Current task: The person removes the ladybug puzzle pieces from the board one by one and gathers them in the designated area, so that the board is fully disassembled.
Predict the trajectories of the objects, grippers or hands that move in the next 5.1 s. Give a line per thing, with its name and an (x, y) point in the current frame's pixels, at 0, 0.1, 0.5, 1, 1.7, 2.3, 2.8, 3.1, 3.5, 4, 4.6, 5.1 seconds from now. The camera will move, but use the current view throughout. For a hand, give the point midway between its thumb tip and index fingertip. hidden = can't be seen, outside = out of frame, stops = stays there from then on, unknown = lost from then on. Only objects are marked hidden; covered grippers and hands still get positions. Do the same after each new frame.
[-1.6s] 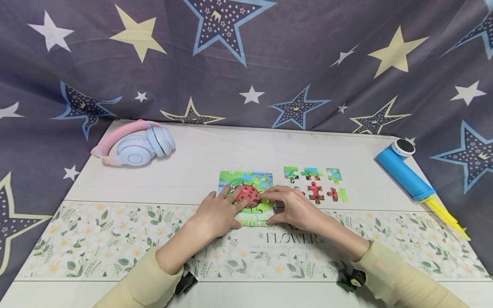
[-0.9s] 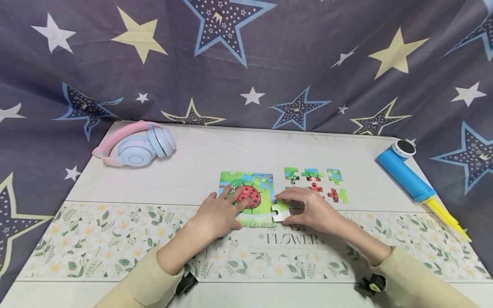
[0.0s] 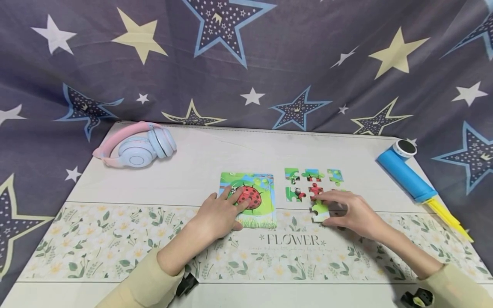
light green corner puzzle piece: (320, 211) (324, 211) (336, 213) (344, 215) stops
right hand: (313, 209) (317, 209) (329, 212) (336, 213) (338, 213) (313, 196) (279, 196) (260, 202) (245, 209) (241, 210) (241, 213) (239, 214)

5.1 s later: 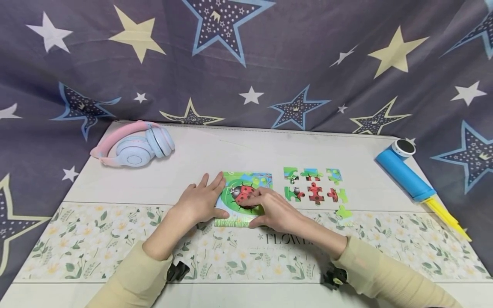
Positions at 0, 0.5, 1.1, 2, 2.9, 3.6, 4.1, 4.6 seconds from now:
grass and ladybug legs edge puzzle piece: (245, 214) (245, 214) (245, 214) (252, 212) (291, 206) (312, 211) (319, 214) (319, 216)
right hand: (238, 214) (238, 214) (238, 214) (245, 214) (288, 205) (307, 209) (312, 212) (313, 215)

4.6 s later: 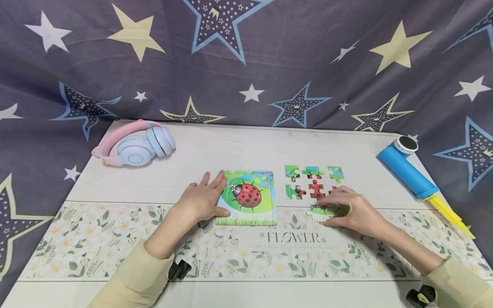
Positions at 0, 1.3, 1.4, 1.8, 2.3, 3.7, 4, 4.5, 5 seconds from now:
right hand: (314, 213) (269, 197) (263, 198) (242, 203) (226, 204) (222, 208) (222, 209) (224, 209) (227, 205)

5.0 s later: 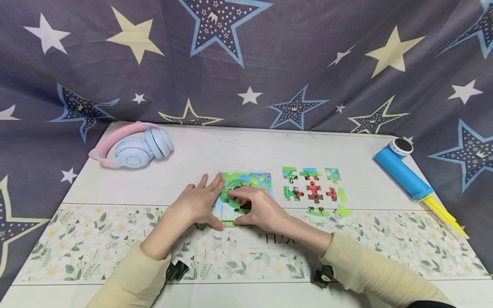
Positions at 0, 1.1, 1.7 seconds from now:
pale blue and grass corner puzzle piece: (230, 211) (279, 210) hidden
right hand: (225, 207) (275, 206) unknown

